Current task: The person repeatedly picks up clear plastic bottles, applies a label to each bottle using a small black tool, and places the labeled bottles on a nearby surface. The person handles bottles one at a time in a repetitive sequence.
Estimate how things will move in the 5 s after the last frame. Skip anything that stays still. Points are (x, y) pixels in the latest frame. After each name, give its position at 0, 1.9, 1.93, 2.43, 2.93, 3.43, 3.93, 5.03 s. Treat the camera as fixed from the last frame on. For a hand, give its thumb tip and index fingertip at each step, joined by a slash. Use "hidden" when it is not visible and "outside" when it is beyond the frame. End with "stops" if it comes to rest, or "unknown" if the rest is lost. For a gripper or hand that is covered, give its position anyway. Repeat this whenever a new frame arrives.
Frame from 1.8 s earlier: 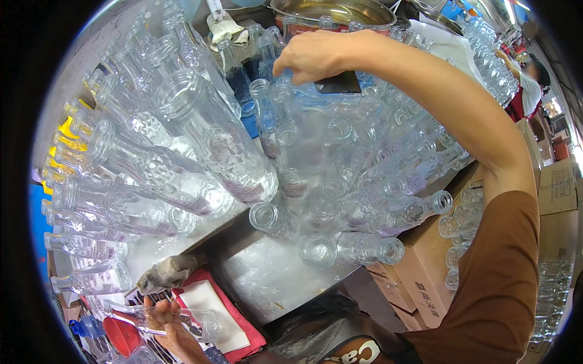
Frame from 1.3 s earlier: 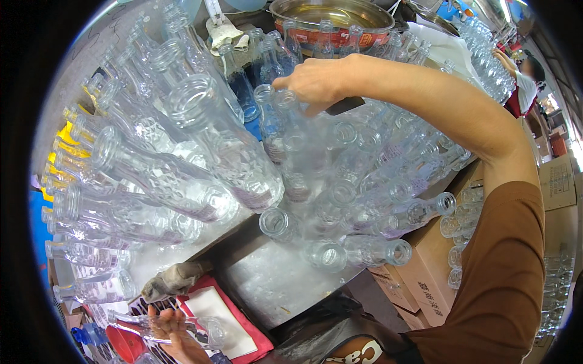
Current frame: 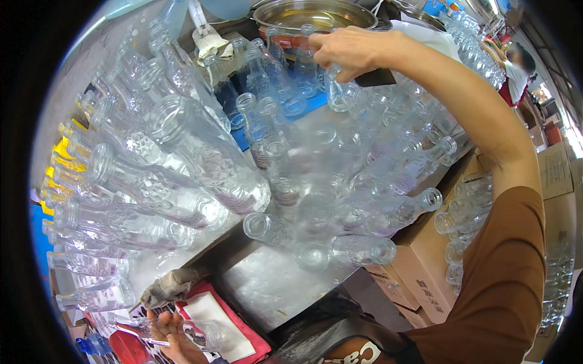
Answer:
small black scraper card: (375, 77) (381, 152) (381, 150) (385, 96) (328, 99) (344, 105) (253, 71) (236, 98)
right hand: (345, 75)/(334, 63) (323, 147)/(326, 115) (327, 152)/(332, 121) (348, 93)/(346, 80) (287, 102)/(287, 92) (290, 124)/(308, 101) (223, 69)/(231, 61) (226, 79)/(222, 75)

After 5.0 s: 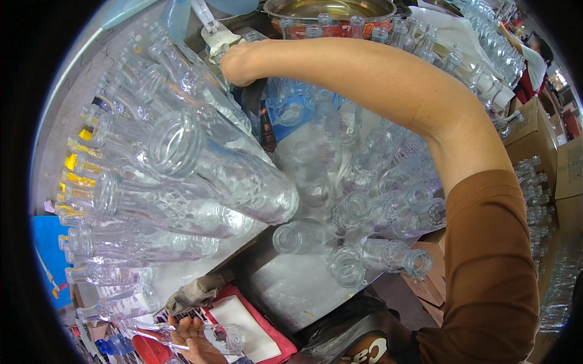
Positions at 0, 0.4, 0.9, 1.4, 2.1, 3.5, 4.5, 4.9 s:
clear bottle: (209, 335) (209, 334) (207, 334) (208, 333) (226, 315) (224, 321) (227, 316) (227, 316)
small black scraper card: (254, 95) (276, 91) (292, 106) (311, 96) hidden hidden (316, 290) (316, 292)
left hand: (179, 331)/(167, 315) (178, 329)/(168, 314) (184, 331)/(169, 314) (190, 333)/(170, 314) (217, 316)/(221, 293) (264, 345)/(223, 331) (234, 335)/(215, 329) (241, 352)/(233, 349)
right hand: (242, 76)/(237, 72) (262, 69)/(256, 65) (263, 80)/(254, 76) (263, 66)/(258, 61) (266, 344)/(252, 327) (266, 332)/(255, 313) (304, 273)/(292, 277) (308, 283)/(297, 277)

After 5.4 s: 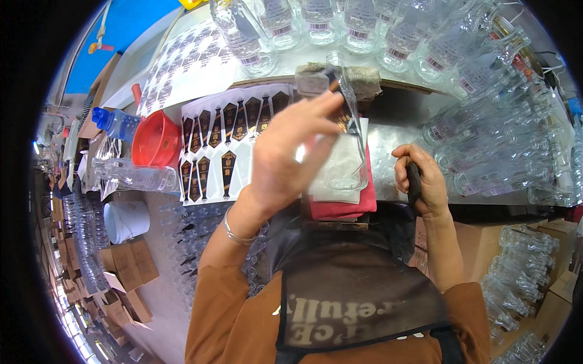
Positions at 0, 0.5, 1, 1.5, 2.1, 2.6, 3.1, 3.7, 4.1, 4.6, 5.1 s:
small black scraper card: (414, 182) (390, 145) (372, 139) (374, 145) (373, 142) (387, 197) (381, 198) (380, 198) (399, 147) (346, 91) (340, 133)
black and gold tie-shaped label: (344, 111) (351, 142) (346, 140) (348, 142) (347, 142) (343, 140) (344, 140) (344, 140) (346, 142) (347, 142) (351, 155)
left hand: (330, 134)/(334, 127) (351, 162)/(347, 139) (347, 153)/(342, 108) (343, 144)/(339, 102) (343, 143)/(339, 100) (337, 159)/(320, 120) (337, 158)/(321, 120) (338, 158)/(323, 120) (339, 159)/(323, 120) (341, 159)/(324, 121) (340, 192)/(315, 131)
right hand: (414, 144)/(395, 153) (377, 99)/(363, 107) (344, 92)/(355, 112) (348, 102)/(348, 107) (347, 101)/(349, 109) (366, 154)/(360, 140) (358, 157)/(357, 139) (357, 158)/(358, 139) (402, 123)/(393, 116) (352, 86)/(331, 66) (355, 131)/(345, 115)

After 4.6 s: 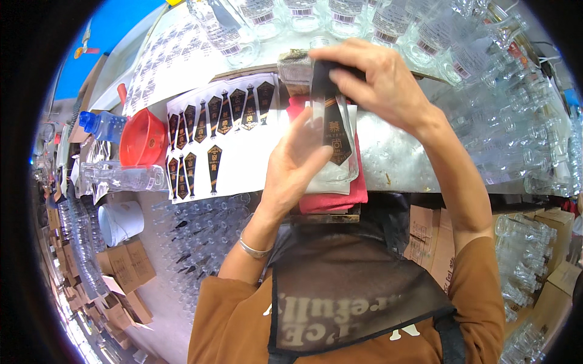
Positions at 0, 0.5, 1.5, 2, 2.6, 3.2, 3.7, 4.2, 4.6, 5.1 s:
small black scraper card: (332, 78) (326, 123) (365, 83) (371, 140) (371, 131) (371, 136) (370, 93) (338, 130) (309, 167) (339, 124)
black and gold tie-shaped label: (335, 132) (340, 145) (337, 133) (334, 135) (334, 135) (332, 136) (338, 134) (336, 124) (335, 115) (330, 138)
left hand: (329, 150)/(311, 111) (329, 184)/(300, 122) (319, 124)/(302, 102) (314, 78)/(327, 97) (310, 79)/(330, 99) (315, 73)/(334, 93) (313, 85)/(331, 95) (333, 183)/(295, 114) (327, 186)/(294, 123) (320, 182)/(291, 124)
right hand: (337, 73)/(314, 53) (342, 120)/(331, 104) (376, 66)/(362, 54) (342, 79)/(338, 104) (326, 76)/(343, 110) (330, 90)/(337, 111) (375, 84)/(369, 65) (336, 138)/(324, 132) (330, 178)/(317, 173) (355, 118)/(347, 102)

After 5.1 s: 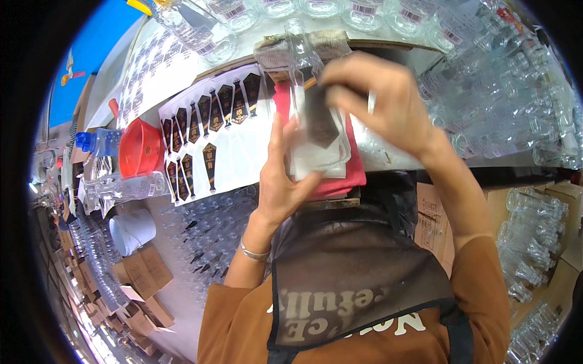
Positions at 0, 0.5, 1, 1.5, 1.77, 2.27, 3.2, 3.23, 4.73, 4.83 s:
clear bottle: (316, 109) (316, 106) (328, 98) (328, 102) (328, 102) (328, 102) (315, 101) (315, 102) stops
small black scraper card: (322, 105) (323, 101) (385, 158) hidden hidden hidden hidden hidden (367, 163) (367, 163)
transparent barcode label: hidden hidden hidden hidden (188, 64) (191, 77) (324, 120) (324, 121) (320, 118) (321, 117)
left hand: (315, 167)/(276, 112) (325, 162)/(279, 105) (339, 163)/(281, 98) (224, 92)/(188, 72) (206, 77)/(190, 64) (205, 94)/(189, 74) (307, 151)/(328, 136) (310, 157)/(330, 141) (317, 133)/(311, 94) (315, 133)/(309, 94)
right hand: (338, 95)/(327, 80) (328, 96)/(309, 77) (363, 110)/(341, 128) (367, 142)/(367, 125) (376, 139)/(375, 123) (384, 137)/(381, 122) (346, 168)/(348, 116) (347, 168)/(348, 117) (335, 121)/(332, 104) (335, 119)/(332, 103)

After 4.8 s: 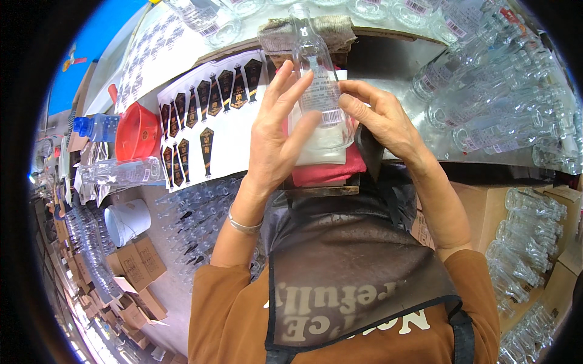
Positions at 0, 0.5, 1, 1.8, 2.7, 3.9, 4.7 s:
clear bottle: (319, 91) (318, 90) (319, 90) (323, 73) (316, 93) (319, 89) (429, 172)
small black scraper card: (368, 150) (365, 151) (352, 88) hidden (346, 159) (344, 200) hidden
transparent barcode label: (322, 102) (322, 104) (322, 105) hidden (314, 100) (321, 103) (475, 141)
left hand: (316, 116)/(312, 76) (320, 115)/(310, 75) (319, 118)/(312, 77) (339, 147)/(268, 90) (314, 151)/(268, 96) (282, 110)/(261, 80) (306, 151)/(305, 79)
right hand: (338, 103)/(335, 89) (336, 105)/(333, 89) (358, 78)/(351, 60) (314, 116)/(308, 113) (353, 145)/(343, 128) (362, 178)/(345, 162) (510, 192)/(512, 153)

